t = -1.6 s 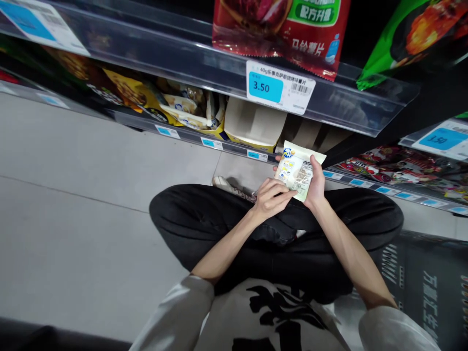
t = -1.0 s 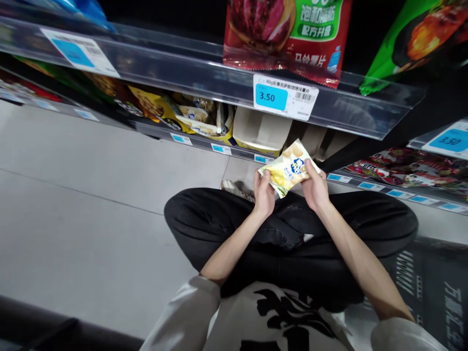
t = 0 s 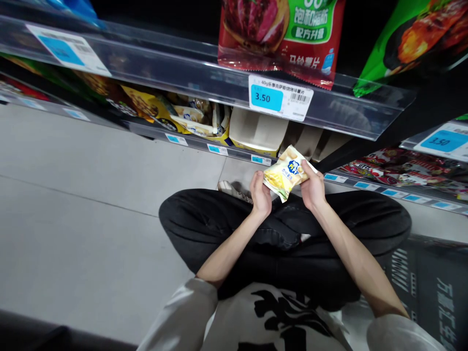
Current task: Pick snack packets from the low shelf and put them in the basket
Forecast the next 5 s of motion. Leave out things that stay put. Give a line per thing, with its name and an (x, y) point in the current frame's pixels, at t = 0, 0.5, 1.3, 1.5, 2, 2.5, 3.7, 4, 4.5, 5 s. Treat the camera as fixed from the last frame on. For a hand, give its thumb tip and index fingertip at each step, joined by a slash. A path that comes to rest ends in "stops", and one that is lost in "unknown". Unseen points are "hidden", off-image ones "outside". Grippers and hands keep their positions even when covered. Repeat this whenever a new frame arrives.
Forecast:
pale yellow snack packet with blue logo: (286, 173) (286, 173) (286, 173) (286, 173) (286, 173) (287, 172) (287, 173) (287, 174) (284, 174) (296, 180)
left hand: (261, 170)/(267, 174) (263, 170)/(262, 178) (264, 170)/(262, 178) (263, 170)/(262, 179) (263, 169)/(263, 179) (264, 170)/(263, 179) (267, 171)/(265, 178) (271, 172)/(268, 173) (286, 181)/(277, 167) (295, 198)/(305, 194)

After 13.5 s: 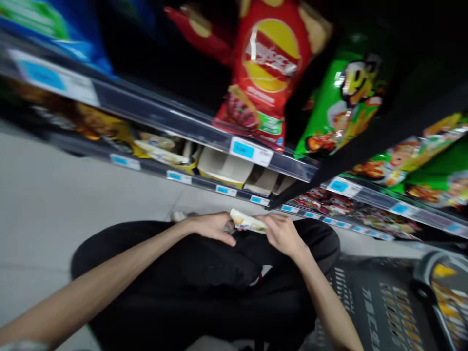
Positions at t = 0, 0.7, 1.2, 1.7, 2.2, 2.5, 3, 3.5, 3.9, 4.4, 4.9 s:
pale yellow snack packet with blue logo: (248, 222) (246, 203) (245, 205) stops
left hand: (234, 243)/(245, 229) (240, 227)/(245, 218) (238, 230)/(246, 215) (237, 232)/(248, 212) (238, 233)/(248, 212) (238, 233)/(248, 214) stops
right hand: (265, 225)/(253, 218) (251, 197)/(244, 201) stops

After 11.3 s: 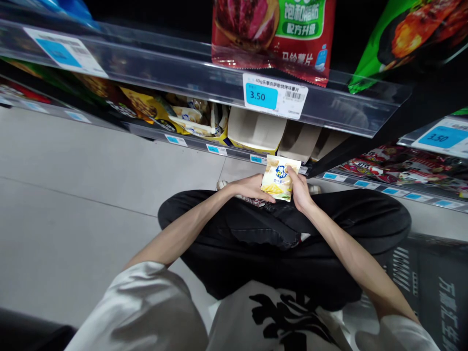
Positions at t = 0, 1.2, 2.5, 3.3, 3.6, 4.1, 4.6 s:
pale yellow snack packet with blue logo: (280, 177) (280, 178) (280, 178) (279, 178) (286, 170) (284, 169) (275, 171)
left hand: (275, 203)/(284, 186) (274, 203)/(283, 188) (274, 203)/(282, 188) (273, 203)/(283, 187) (276, 193)/(278, 184) (274, 182)/(282, 158) (272, 189)/(281, 163)
right hand: (286, 165)/(283, 171) (285, 166)/(282, 172) (286, 166)/(282, 172) (285, 167)/(282, 173) (295, 161)/(289, 170) (289, 165)/(288, 167) (272, 180)/(283, 163)

